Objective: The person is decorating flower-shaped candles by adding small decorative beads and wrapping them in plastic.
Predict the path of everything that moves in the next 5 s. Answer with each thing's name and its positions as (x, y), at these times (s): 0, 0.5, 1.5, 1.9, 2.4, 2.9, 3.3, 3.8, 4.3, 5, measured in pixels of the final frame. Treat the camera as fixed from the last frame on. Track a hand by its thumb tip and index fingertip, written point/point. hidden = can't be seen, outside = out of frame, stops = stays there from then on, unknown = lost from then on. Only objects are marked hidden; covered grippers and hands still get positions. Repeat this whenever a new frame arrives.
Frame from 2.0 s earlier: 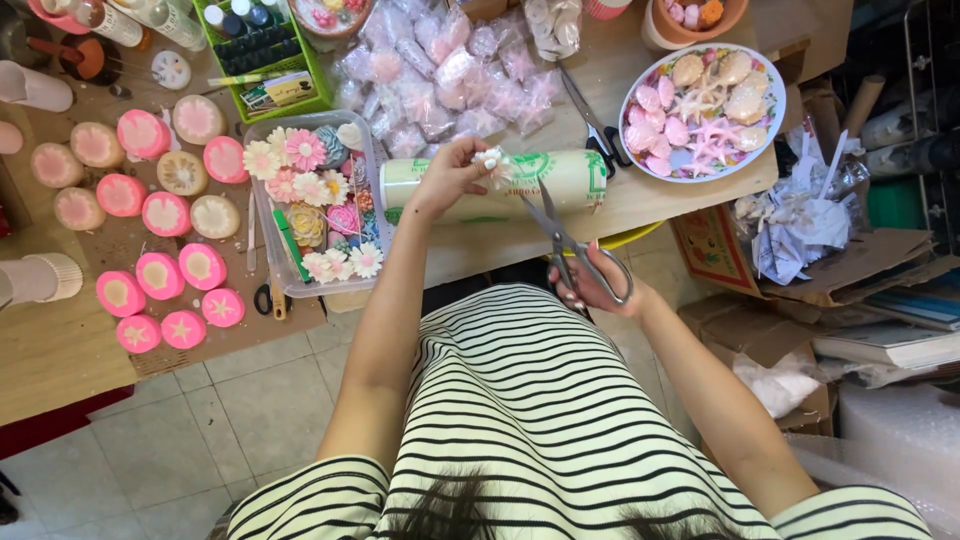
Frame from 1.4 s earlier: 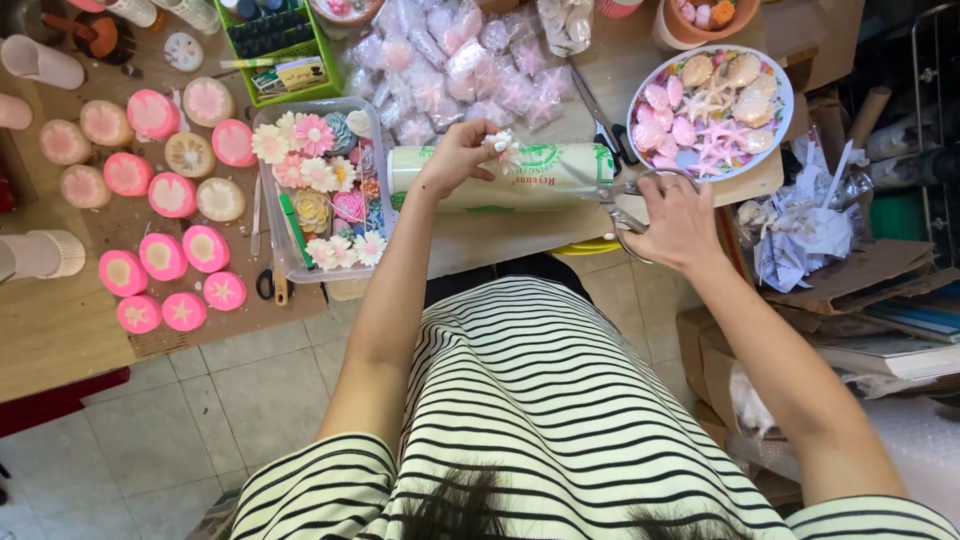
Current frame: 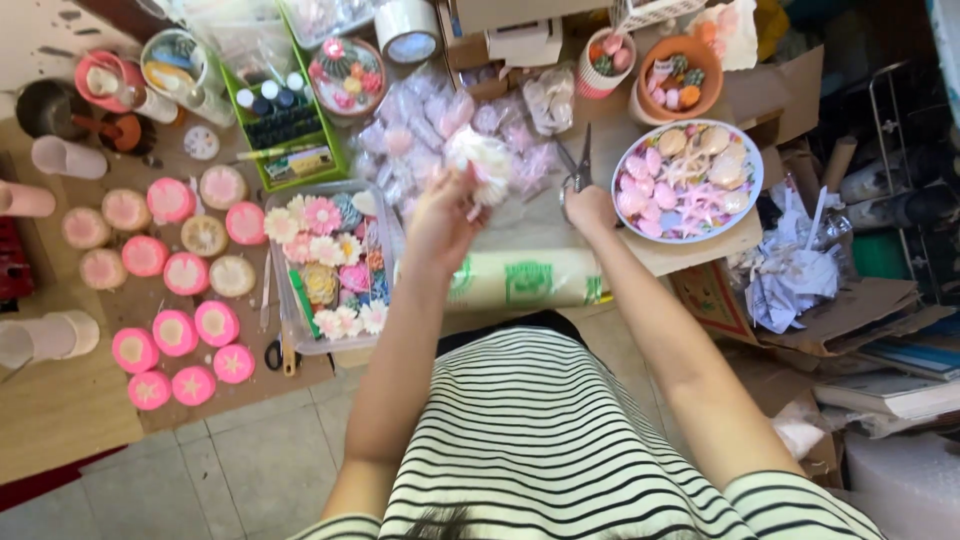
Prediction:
white and pink flower candle: (480, 162) (512, 176) (555, 229) (544, 267) (546, 338) (555, 333) (559, 284) (559, 303) (581, 290) (588, 321)
left hand: (461, 172)/(466, 165) (488, 170)/(498, 169) (529, 217)/(545, 218) (527, 252)/(548, 254) (546, 305)/(583, 315) (549, 303)/(575, 328) (547, 277)/(548, 256) (547, 315)/(555, 279) (571, 301)/(577, 274) (579, 327)/(594, 305)
right hand: (569, 182)/(585, 200) (556, 196)/(576, 201) (587, 237)/(599, 239) (554, 271)/(563, 264) (559, 336)/(561, 294) (574, 325)/(594, 289) (593, 312)/(608, 280) (628, 279)/(647, 275) (596, 255)/(605, 253) (605, 290)/(568, 272)

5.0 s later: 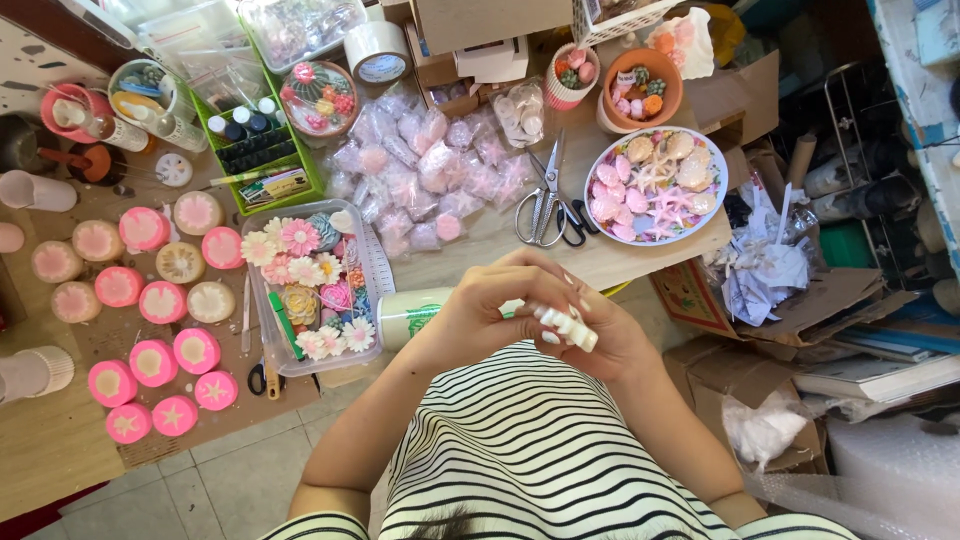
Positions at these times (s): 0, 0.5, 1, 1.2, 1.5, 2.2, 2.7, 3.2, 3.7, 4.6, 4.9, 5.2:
white and pink flower candle: (562, 324) (551, 321) (547, 323) (548, 324) (549, 315) (550, 282) (535, 272) (547, 277) (542, 251) (545, 245) (543, 250) (506, 184)
left hand: (553, 331)/(566, 308) (537, 326)/(525, 288) (547, 333)/(533, 293) (545, 332)/(532, 294) (541, 319)/(530, 288) (540, 293)/(526, 258) (523, 277)/(506, 250) (538, 286)/(533, 257) (536, 268)/(553, 222) (535, 257)/(542, 227) (533, 263)/(549, 225) (495, 185)/(494, 165)
right hand: (578, 293)/(542, 277) (617, 328)/(616, 301) (588, 347)/(580, 321) (587, 342)/(586, 320) (590, 334)/(587, 311) (587, 271)/(589, 261) (612, 247)/(584, 215) (554, 234)/(566, 231) (547, 221)/(536, 228) (547, 215)/(537, 221) (545, 214)/(528, 219) (564, 197)/(544, 198)

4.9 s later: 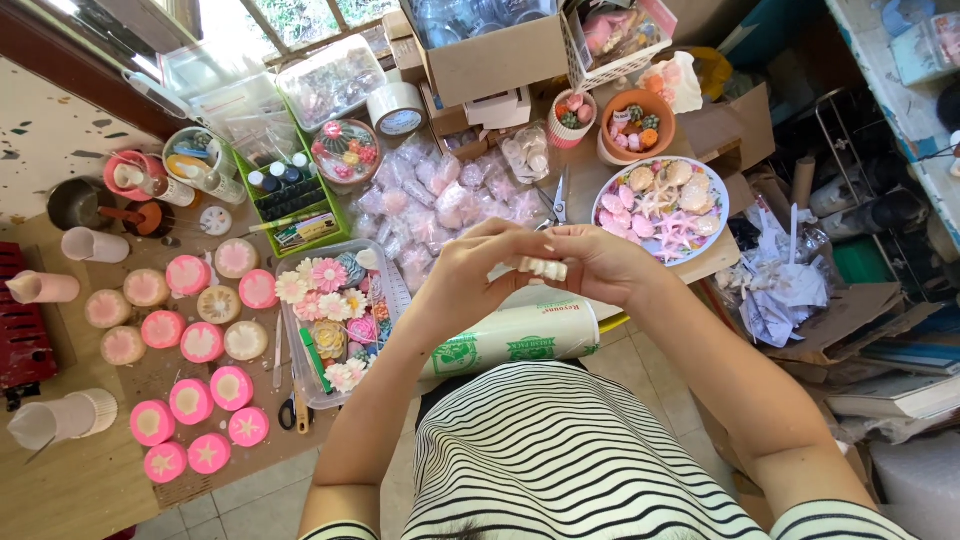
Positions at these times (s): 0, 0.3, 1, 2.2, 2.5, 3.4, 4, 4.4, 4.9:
white and pink flower candle: (545, 268) (508, 211) (530, 222) (540, 238) (535, 245) (542, 239) (536, 238) (474, 255) (309, 288)
left hand: (534, 278)/(545, 241) (498, 212)/(497, 195) (521, 236)/(509, 212) (528, 247)/(525, 219) (526, 250)/(527, 223) (534, 235)/(529, 199) (515, 241)/(510, 206) (470, 263)/(462, 247) (316, 295)/(307, 284)
right hand: (546, 237)/(531, 243) (562, 220)/(543, 222) (526, 231)/(564, 201) (553, 203)/(553, 200) (536, 237)/(533, 224) (537, 279)/(556, 203) (511, 271)/(551, 210) (521, 292)/(545, 231) (560, 279)/(572, 242)

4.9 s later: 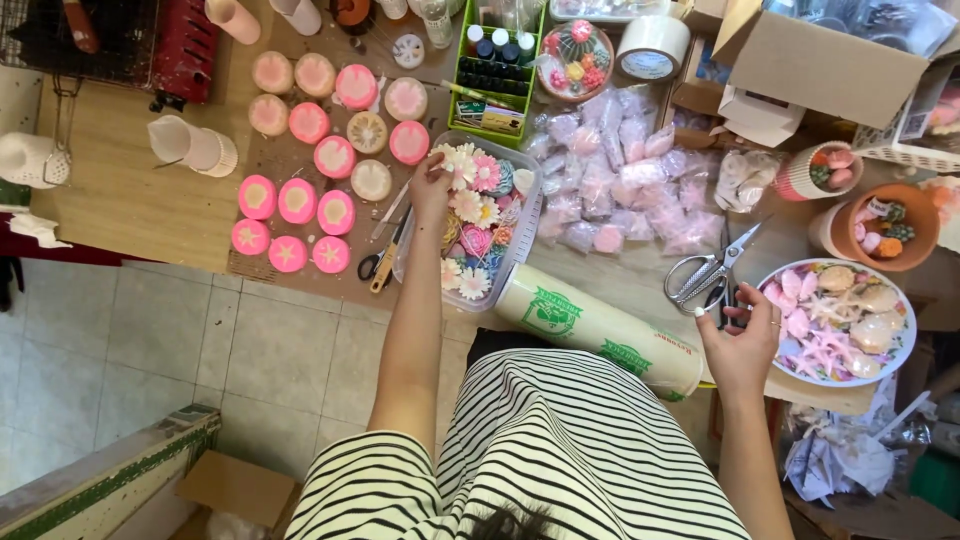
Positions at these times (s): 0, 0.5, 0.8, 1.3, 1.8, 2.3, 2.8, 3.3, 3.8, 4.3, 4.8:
roll of plastic wrap with green print: (600, 330) (606, 324) (602, 317) (600, 298) (612, 288) (613, 287) (610, 286) (607, 284) (619, 283) (618, 297) (614, 297)
left hand: (450, 172)/(446, 156) (446, 166)/(445, 156) (456, 164)/(445, 155) (455, 164)/(447, 151) (630, 331)/(665, 290) (634, 327)/(667, 286) (679, 310)/(680, 295) (667, 287)/(673, 282) (608, 311)/(659, 261) (696, 307)/(712, 284) (697, 296)/(711, 291)
right hand: (702, 312)/(742, 287) (715, 353)/(742, 350) (692, 361)/(689, 365) (696, 327)/(692, 321) (710, 317)/(724, 318) (694, 314)/(697, 312) (695, 298)/(697, 292) (715, 309)/(710, 302) (744, 309)/(742, 306) (751, 311)/(750, 308) (755, 304)/(754, 303)

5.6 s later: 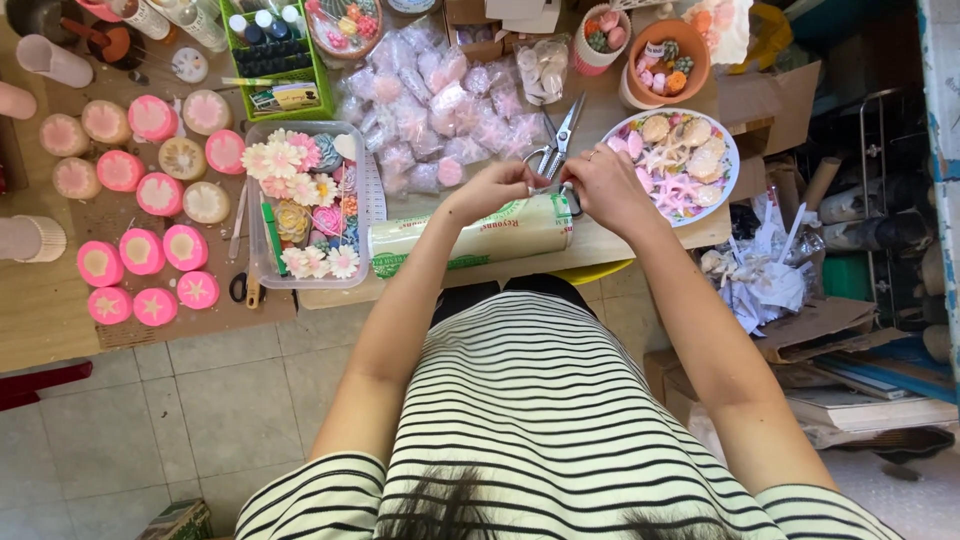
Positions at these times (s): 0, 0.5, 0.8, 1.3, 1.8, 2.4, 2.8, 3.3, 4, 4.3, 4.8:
white daisy candle with pink center: (314, 262) (314, 262) (314, 262) (299, 290) (374, 198) (624, 164) (606, 160) (567, 187) (564, 193) stops
left hand: (531, 191)/(529, 193) (545, 193)/(546, 199) (553, 199)/(574, 198) (562, 216)/(570, 221) (571, 213)/(581, 208) (553, 174)/(557, 178) (560, 160)/(557, 166) (556, 154)/(558, 162) (555, 152)/(553, 160) (552, 159)/(550, 162) (542, 160)/(543, 159)
right hand: (575, 186)/(569, 183) (581, 181)/(576, 179) (553, 189)/(548, 181) (303, 305)/(305, 281) (406, 199)/(407, 192) (639, 169)/(623, 161) (611, 165)/(613, 156) (570, 192)/(557, 161) (566, 211)/(558, 180) (564, 192)/(557, 186) (576, 173)/(565, 180)

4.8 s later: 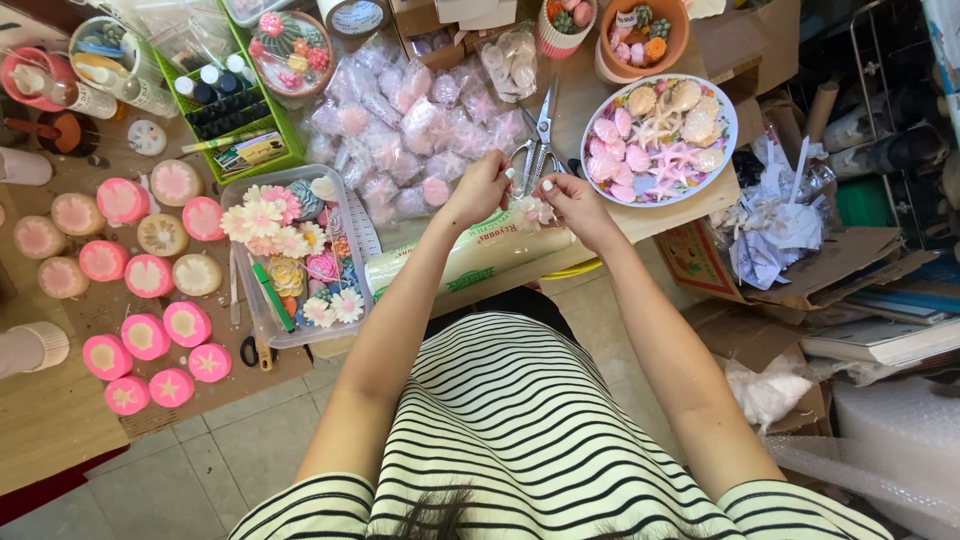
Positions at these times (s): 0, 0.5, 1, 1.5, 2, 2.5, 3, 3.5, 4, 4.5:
white daisy candle with pink center: (531, 213) (534, 205) (533, 207) (535, 213) (535, 210) (539, 216) (536, 221) (532, 227) (532, 226) (531, 235)
left hand: (509, 176)/(509, 175) (508, 169)/(507, 171) (508, 171)/(507, 171) (525, 207)/(532, 202) (532, 219)/(533, 197) (533, 222)/(532, 207) (532, 227)/(535, 211) (520, 235)/(536, 209) (529, 238)/(534, 220) (528, 238)/(529, 229)
right hand: (545, 183)/(535, 192) (546, 180)/(539, 185) (549, 178)/(544, 186) (552, 182)/(545, 191) (550, 180)/(545, 191) (554, 181)/(556, 181) (539, 195)/(536, 198) (536, 213)/(532, 212) (500, 170)/(526, 172) (532, 153)/(550, 149)

